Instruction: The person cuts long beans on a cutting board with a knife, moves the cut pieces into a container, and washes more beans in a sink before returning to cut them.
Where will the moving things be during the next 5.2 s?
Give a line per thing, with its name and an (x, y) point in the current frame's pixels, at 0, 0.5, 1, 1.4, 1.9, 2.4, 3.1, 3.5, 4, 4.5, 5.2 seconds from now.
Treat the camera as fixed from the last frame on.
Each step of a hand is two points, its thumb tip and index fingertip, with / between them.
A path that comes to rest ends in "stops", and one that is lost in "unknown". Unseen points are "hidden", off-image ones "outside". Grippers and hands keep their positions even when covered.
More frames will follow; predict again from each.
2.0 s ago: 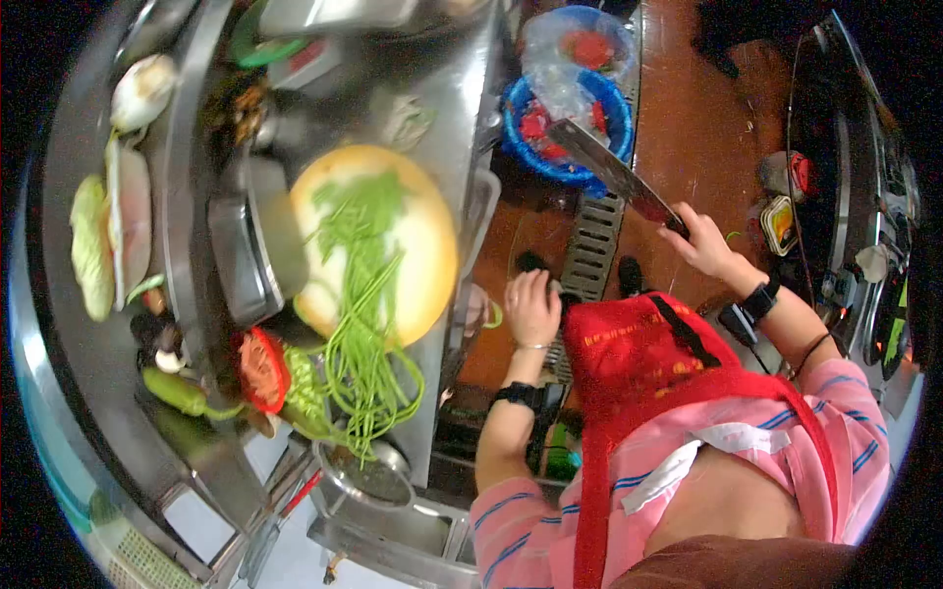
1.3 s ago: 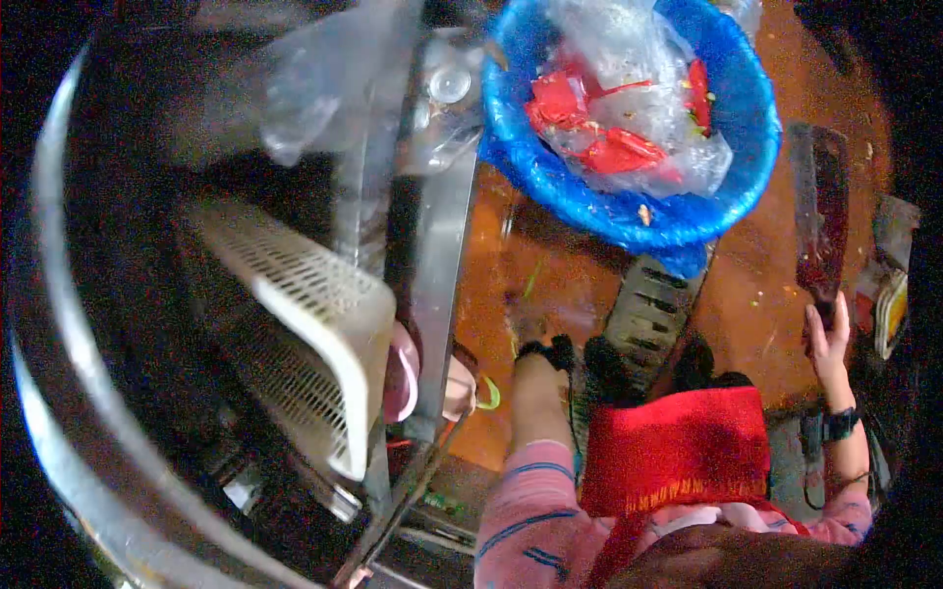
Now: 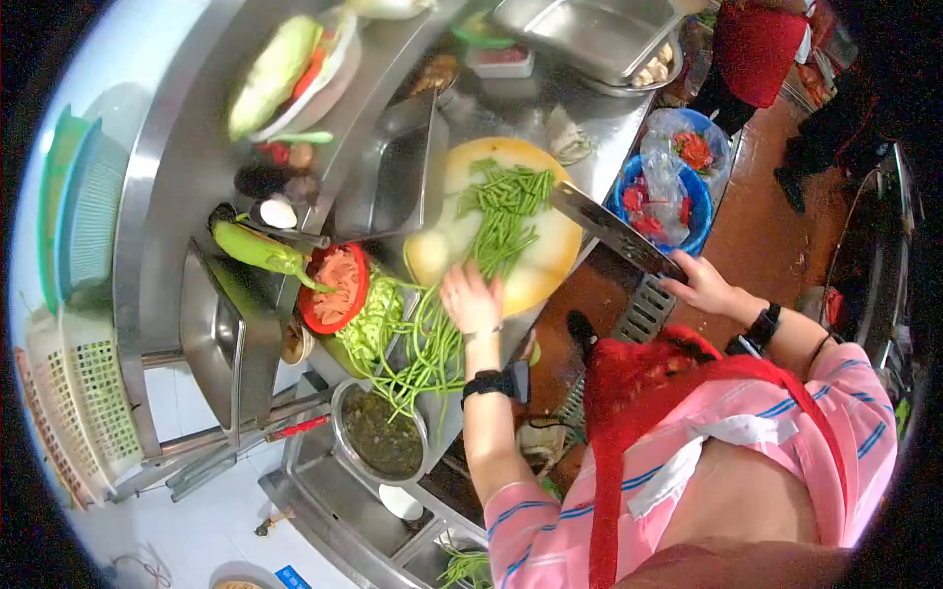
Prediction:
cleaver with dark handle: (611, 230) (524, 230) (501, 233) (498, 231) (506, 230) (491, 248) (507, 242) (491, 243) (498, 254) (496, 262) (513, 231)
bunch of long green beans: (446, 321) (467, 324) (465, 329) (465, 330) (461, 334) (464, 334) (464, 333) (465, 336) (464, 344) (464, 345) (443, 354)
left hand: (499, 275)/(467, 261) (505, 278)/(469, 258) (503, 274)/(474, 260) (508, 277)/(479, 262) (508, 281)/(463, 276) (505, 283)/(475, 284) (507, 281)/(459, 267) (503, 284)/(467, 275) (507, 295)/(454, 286) (500, 296)/(471, 298) (475, 303)/(444, 291)
right hand: (663, 285)/(667, 266) (580, 265)/(585, 243) (556, 251)/(553, 235) (551, 249)/(548, 235) (572, 251)/(572, 231) (555, 260)/(549, 245) (577, 256)/(570, 234) (557, 249)/(550, 237) (572, 260)/(562, 238) (560, 263)/(555, 250) (575, 234)/(572, 217)

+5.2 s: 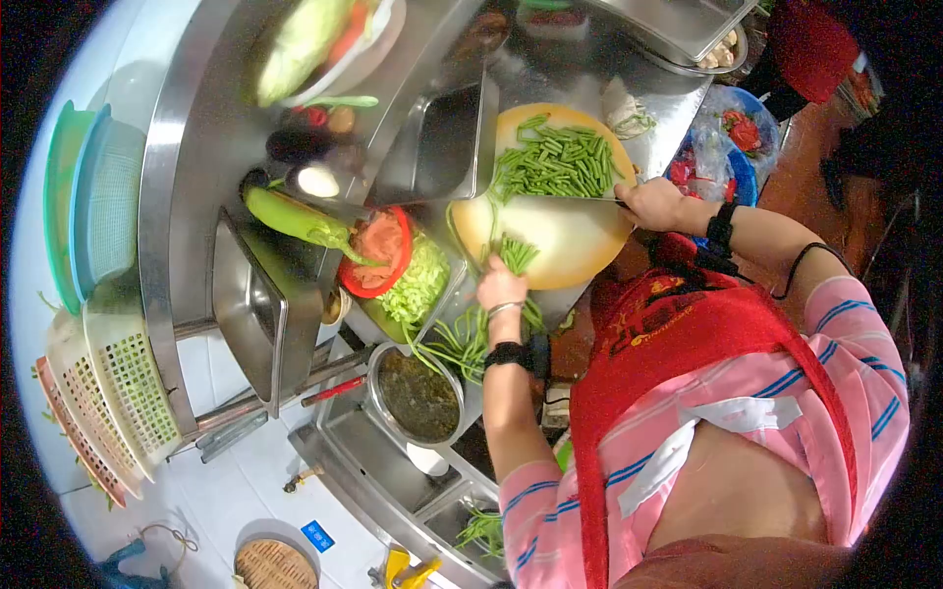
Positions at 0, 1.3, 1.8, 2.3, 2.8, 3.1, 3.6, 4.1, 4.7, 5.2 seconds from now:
cleaver with dark handle: (567, 205) (568, 180) (567, 214) (569, 214) (553, 213) (551, 214) (565, 211) (580, 187) (541, 219) (589, 160)
bunch of long green beans: (483, 318) (496, 268) (497, 288) (495, 290) (491, 292) (495, 298) (487, 301) (493, 276) (492, 292) (487, 281)
left hand: (522, 273)/(490, 259) (555, 241)/(514, 205) (551, 255)/(513, 240) (548, 250)/(513, 238) (548, 251)/(516, 238) (549, 263)/(521, 246) (548, 276)/(526, 248) (547, 235)/(513, 221) (544, 254)/(511, 240) (536, 260)/(480, 231)
right hand: (630, 215)/(628, 197) (630, 212)/(631, 192) (633, 237)/(632, 218) (637, 236)/(635, 215) (624, 230)/(613, 215) (613, 230)/(609, 213) (636, 224)/(633, 205) (645, 217)/(645, 196) (606, 240)/(597, 221) (655, 206)/(661, 187)

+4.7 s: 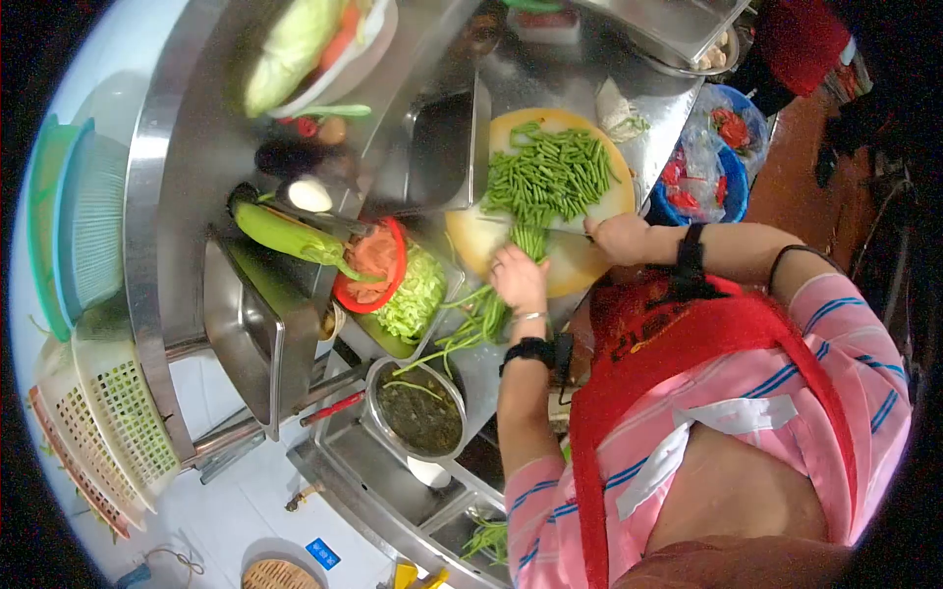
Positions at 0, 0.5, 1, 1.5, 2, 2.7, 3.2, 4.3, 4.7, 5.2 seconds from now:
cleaver with dark handle: (539, 227) (587, 166) (634, 162) (605, 199) (504, 121) (592, 158) (606, 193) (659, 81) (673, 94) (640, 102)
bunch of long green beans: (494, 303) (490, 292) (510, 260) stops
pile of cut green bean pieces: (550, 175) (550, 175) (560, 153) (541, 163) (460, 151) (426, 153) stops
left hand: (542, 262)/(509, 249) (535, 268)/(477, 241) (590, 177)/(539, 161) (567, 165)/(545, 153) (439, 122)/(410, 131) (572, 170)/(536, 153) (577, 169)/(535, 160) (559, 102)/(550, 97) (579, 108)/(572, 101) (479, 106)/(463, 107)
right hand: (605, 245)/(596, 227) (655, 210)/(659, 190) (674, 206)/(672, 201) (634, 230)/(630, 225) (566, 156)/(570, 145) (658, 189)/(655, 173) (640, 219)/(633, 214) (707, 141)/(699, 128) (722, 153)/(717, 140) (697, 152)/(691, 139)

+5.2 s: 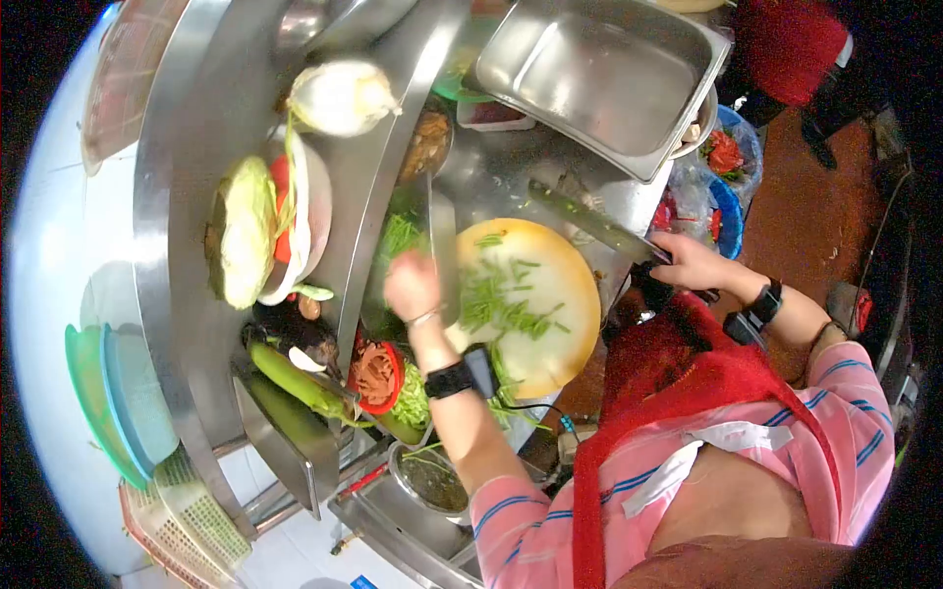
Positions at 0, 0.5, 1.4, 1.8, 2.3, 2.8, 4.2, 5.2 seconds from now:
cleaver with dark handle: (594, 222) (520, 277) (556, 291) (542, 314) (537, 318) (543, 311) (521, 326) (520, 324)
bunch of long green beans: (504, 395) (504, 395) (504, 395) (504, 395) (473, 395) (492, 382) (496, 381) (500, 365)
left hand: (431, 256)/(418, 256) (502, 301)/(468, 301) (535, 283)/(498, 282) (499, 293)/(480, 286) (487, 362)/(442, 355) (525, 340)/(486, 329) (534, 352)/(479, 351) (531, 348)/(484, 340)
right hand: (654, 274)/(650, 257) (591, 285)/(578, 268) (609, 324)/(607, 320) (589, 352)/(576, 338) (617, 330)/(604, 316) (610, 326)/(595, 304) (581, 339)/(580, 317) (582, 336)/(576, 319)

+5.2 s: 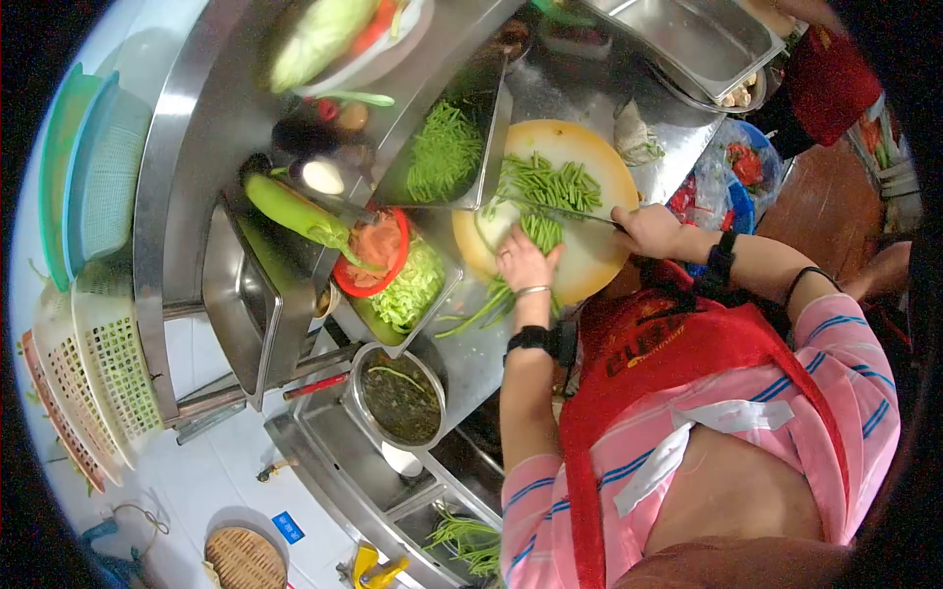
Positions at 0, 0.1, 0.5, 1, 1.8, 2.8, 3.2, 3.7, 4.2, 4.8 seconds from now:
cleaver with dark handle: (563, 212) (563, 215) (549, 238) (554, 220) (555, 252) (552, 239) (526, 237) (542, 246) (540, 236) (548, 228)
left hand: (562, 249)/(514, 229) (558, 260)/(507, 238) (554, 266)/(512, 252) (556, 259)/(512, 245) (553, 270)/(514, 264) (549, 274)/(503, 260) (540, 267)/(506, 259) (549, 273)/(509, 267) (541, 267)/(502, 265) (536, 264)/(512, 256)
right hand: (625, 238)/(621, 220) (627, 240)/(625, 222) (616, 261)/(610, 242) (611, 242)/(611, 220) (617, 271)/(612, 249) (621, 252)/(617, 235) (591, 245)/(588, 231) (608, 253)/(597, 240) (614, 246)/(605, 229) (607, 244)/(601, 227)

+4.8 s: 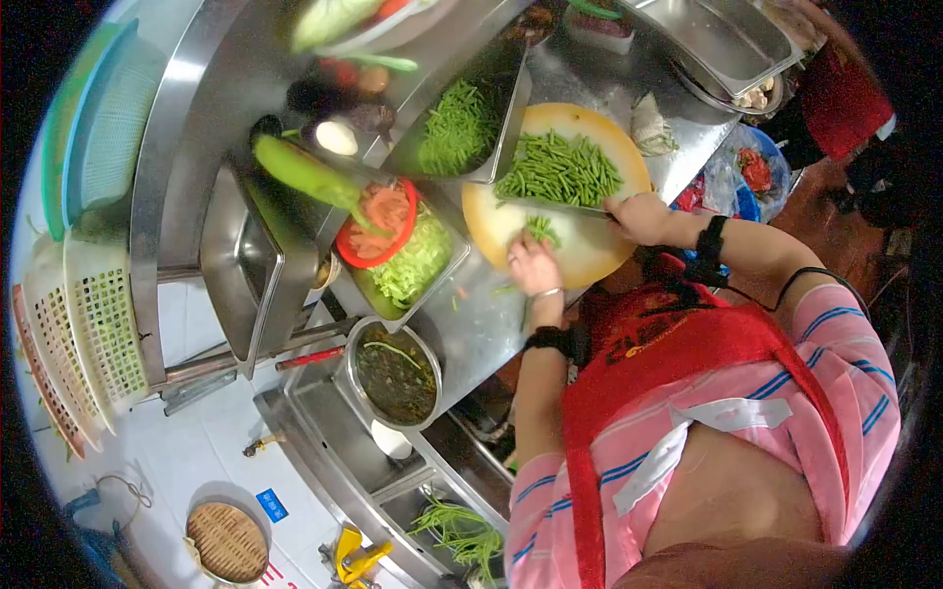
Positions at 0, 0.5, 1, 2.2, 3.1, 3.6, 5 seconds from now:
cleaver with dark handle: (560, 209) (560, 221) (545, 219) (557, 231) (566, 235) (579, 261) (628, 211)
bunch of long green beans: (538, 236) (533, 243) (534, 239) (538, 249) (538, 259) (538, 278) hidden
left hand: (545, 245)/(521, 235) (546, 264)/(529, 254) (539, 263)/(530, 252) (547, 261)/(534, 258) (545, 274)/(528, 274) (546, 287)/(534, 287) (591, 172)/(559, 165)
right hand: (619, 229)/(614, 212) (620, 236)/(616, 222) (607, 238)/(608, 220) (622, 245)/(619, 226) (640, 246)/(636, 231) (638, 262)/(637, 243) (654, 246)/(648, 229)

